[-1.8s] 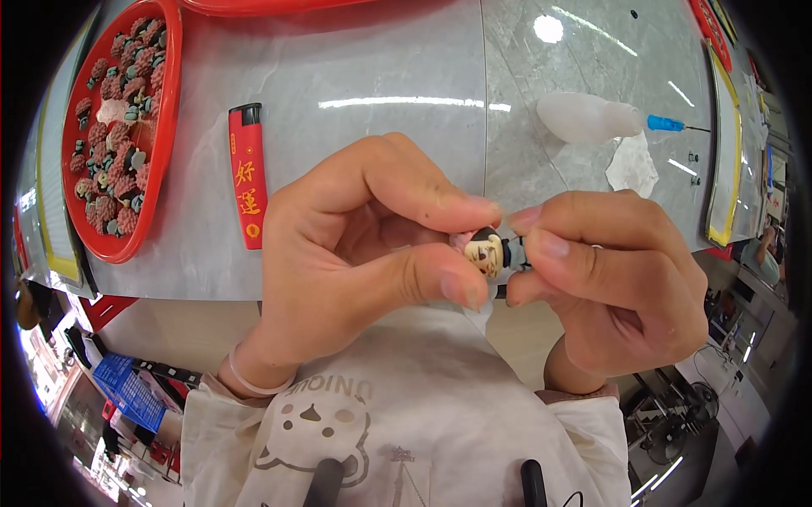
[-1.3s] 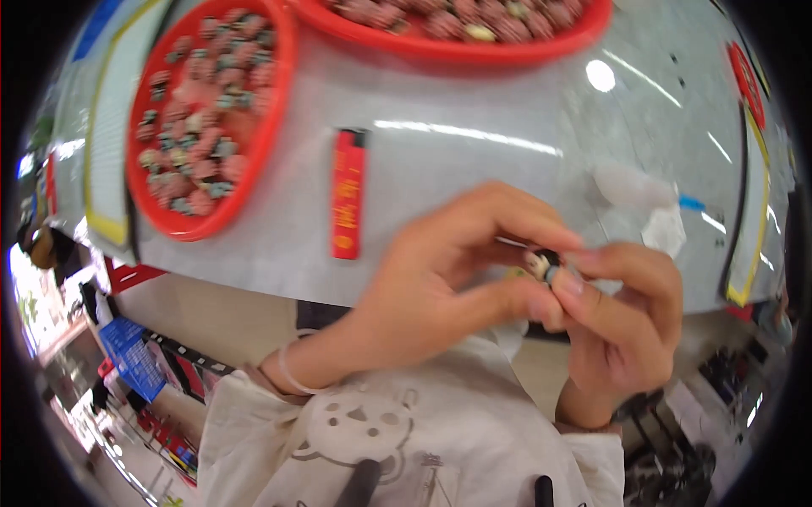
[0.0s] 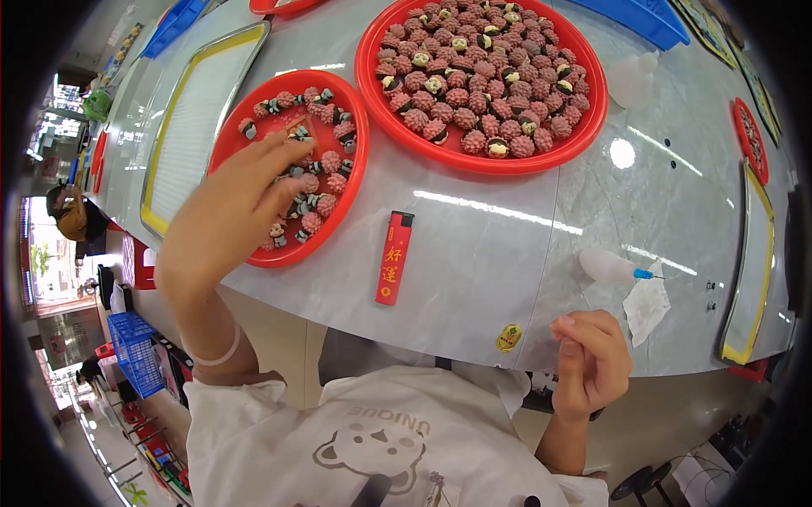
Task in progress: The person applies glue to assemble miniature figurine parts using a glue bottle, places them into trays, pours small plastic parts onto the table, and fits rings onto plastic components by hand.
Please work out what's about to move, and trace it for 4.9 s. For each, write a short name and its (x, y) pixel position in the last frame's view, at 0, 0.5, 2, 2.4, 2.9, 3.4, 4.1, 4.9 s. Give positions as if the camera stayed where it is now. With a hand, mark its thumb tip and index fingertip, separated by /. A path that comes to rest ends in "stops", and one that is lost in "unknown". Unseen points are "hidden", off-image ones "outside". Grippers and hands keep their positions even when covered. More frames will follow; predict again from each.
glue bottle with blue needle tip: (609, 267) (609, 267) (650, 316) (649, 323) (658, 323) (659, 327) (650, 367) (617, 391)
pink-capped figurine head: hidden hidden (522, 338) (468, 350) (476, 330) (528, 339) (542, 340) (541, 329)
left hand: (290, 175)/(303, 134) (548, 100)/(575, 83) (530, 322)/(541, 309) (466, 270)/(519, 335) (487, 330)/(485, 322) (539, 367)/(537, 312) (540, 361)/(537, 314) (543, 338)/(538, 305)
right hand: (568, 334)/(566, 324) (561, 330)/(556, 321) (659, 330)/(661, 286) (654, 343)/(666, 296) (664, 345)/(680, 305) (669, 348)/(679, 307) (679, 409)/(675, 343) (605, 436)/(659, 366)

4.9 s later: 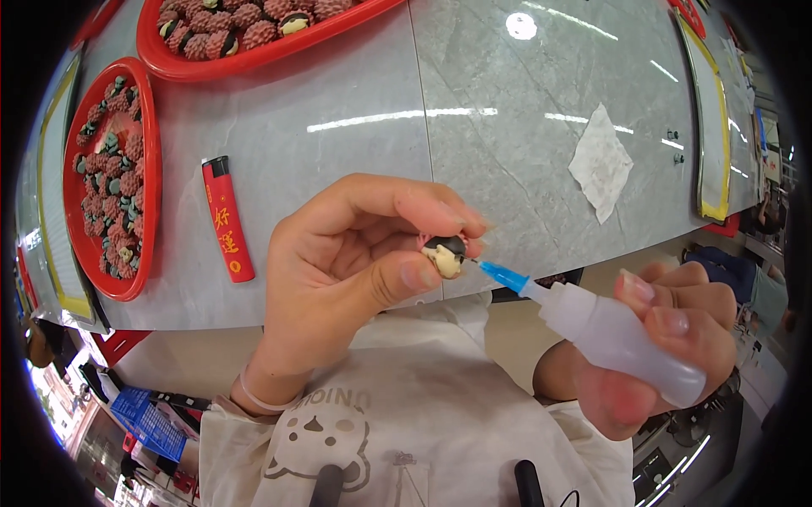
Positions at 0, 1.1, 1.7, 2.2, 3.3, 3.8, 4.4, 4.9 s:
glue bottle with blue needle tip: (615, 340) (551, 150) stops
pink-capped figurine head: (444, 255) (434, 257) (445, 259) (452, 277) (456, 271) hidden hidden hidden
gray-green figurine body: (679, 158) (679, 158) (613, 263) (494, 284) (470, 282) hidden hidden hidden
left hand: (449, 275)/(431, 213) (433, 274)/(412, 219) (434, 276)/(430, 216) (444, 316)/(435, 230) (473, 326)/(474, 240) (104, 232)/(63, 195) (120, 191)/(105, 143) outside
right hand: (606, 414)/(671, 272) (675, 163)/(684, 142) (636, 290)/(627, 247) (481, 319)/(530, 275) (468, 322)/(500, 276) (521, 290)/(518, 221) (487, 244)/(484, 233) (500, 257)/(495, 244)

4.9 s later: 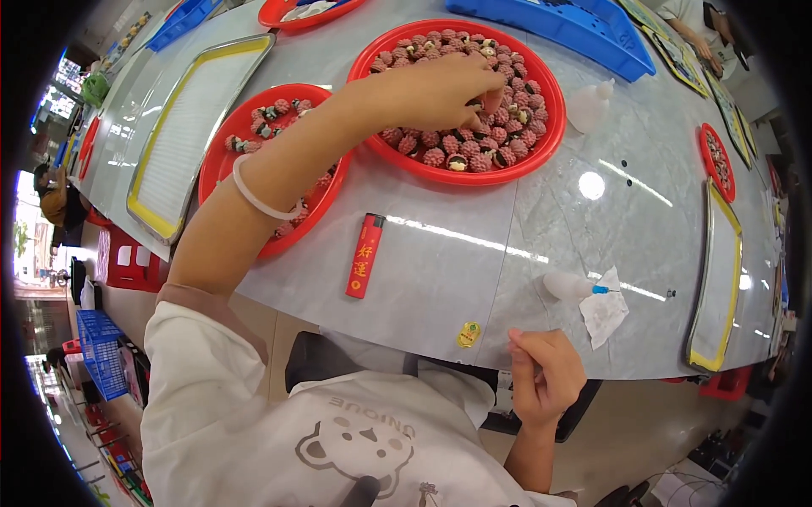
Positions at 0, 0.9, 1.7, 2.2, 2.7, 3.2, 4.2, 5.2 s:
glue bottle with blue needle tip: (567, 286) (567, 286) (612, 323) (596, 311) (579, 353) (599, 304) (563, 278) (563, 278)
pink-capped figurine head: hidden (469, 179) (497, 303) (500, 305) (501, 311) (501, 307) (500, 310) (506, 328)
gray-green figurine body: (671, 293) (671, 293) (671, 293) (671, 293) (671, 293) (671, 293) (615, 344) (524, 333)
left hand: (482, 120)/(487, 107) (471, 201)/(484, 180) (493, 319)/(504, 290) (500, 318)/(502, 289) (500, 319)/(500, 293) (502, 312)/(500, 287) (506, 314)/(499, 292) (498, 339)/(498, 306)
right hand: (521, 349)/(523, 335) (587, 306)/(612, 277) (628, 349)/(645, 300) (625, 357)/(622, 300) (576, 418)/(624, 353) (597, 322)/(632, 308) (620, 347)/(626, 328) (512, 350)/(541, 335)

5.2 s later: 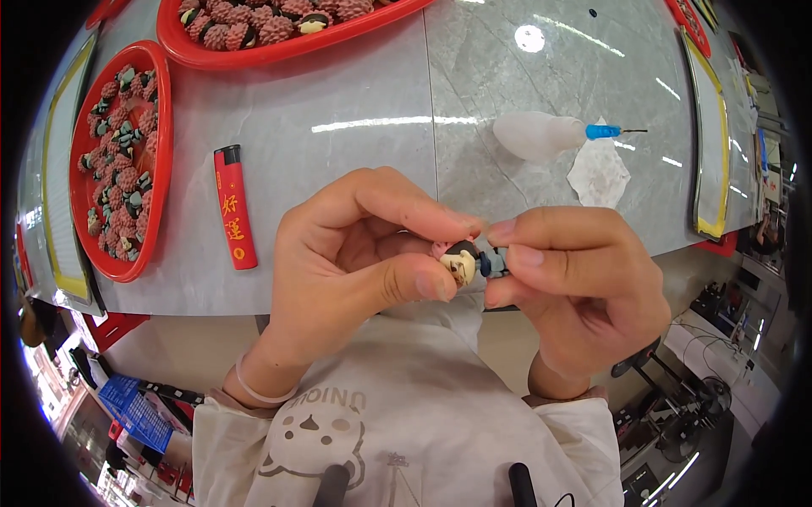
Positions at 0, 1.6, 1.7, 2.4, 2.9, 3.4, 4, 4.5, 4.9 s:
left hand: (448, 295)/(435, 222) (163, 156)/(127, 108) (162, 156)/(126, 111) (148, 164)/(124, 118) (171, 132)/(134, 82) (153, 148)/(121, 106) (157, 150)/(114, 110) (154, 154)/(115, 115) (150, 166)/(112, 131)
right hand: (481, 287)/(524, 260) (470, 242)/(465, 222) (471, 241)/(466, 222) (460, 235)/(452, 227) (447, 233)/(439, 226) (441, 231)/(433, 227) (526, 236)/(519, 227) (516, 237)/(516, 226) (474, 311)/(466, 294)

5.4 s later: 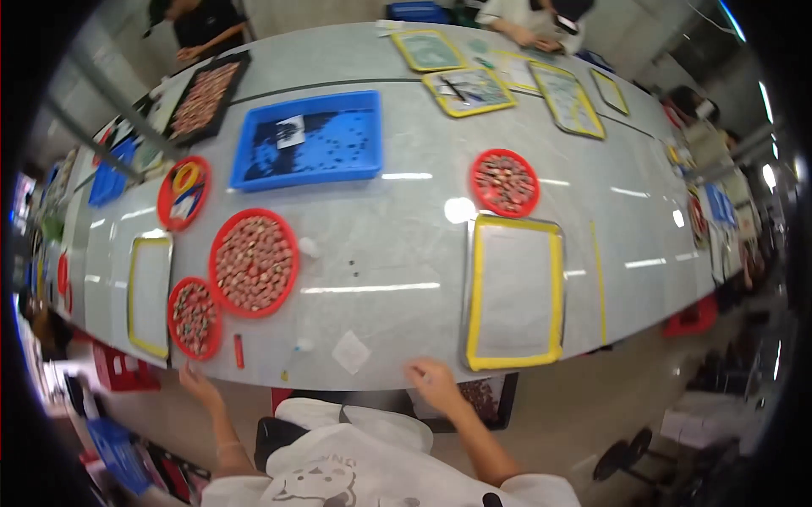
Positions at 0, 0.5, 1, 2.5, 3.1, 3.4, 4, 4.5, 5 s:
yellow-taped metal tray with printed liner: (567, 100) (567, 100) (569, 100) (518, 270) (517, 268) (521, 263) (522, 269) (569, 214) (613, 169)
pile of small gray-green plastic parts: hidden (567, 97) (567, 97) (461, 221) (430, 252) (415, 270) (408, 280) stops
left hand: (197, 366)/(187, 359) (225, 379)/(239, 367) (211, 394)/(215, 398) (248, 372)/(262, 372) stops
right hand: (412, 369)/(409, 364) (585, 180)/(585, 181) (580, 130)/(576, 129) (561, 343)/(568, 324) (563, 343)/(567, 331) (567, 345)/(569, 335) (574, 347)/(574, 343) (627, 306)/(632, 293) (608, 198)/(612, 205)

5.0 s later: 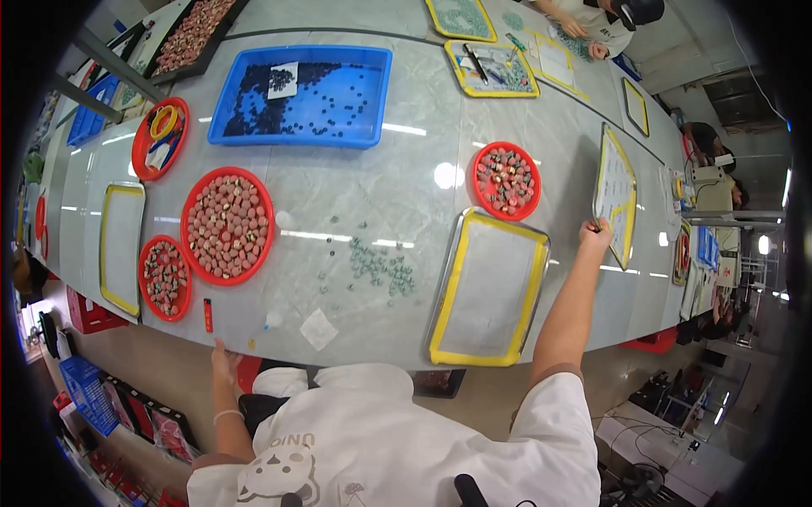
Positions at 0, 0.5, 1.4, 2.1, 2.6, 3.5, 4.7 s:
yellow-taped metal tray with printed liner: (617, 193) (596, 140) (577, 102) stops
right hand: (602, 217)/(604, 225) (591, 172)/(588, 172) (346, 222)/(334, 211) (310, 207)/(282, 203) (305, 202)/(279, 202) (335, 301)/(321, 288) (291, 120)/(297, 107)

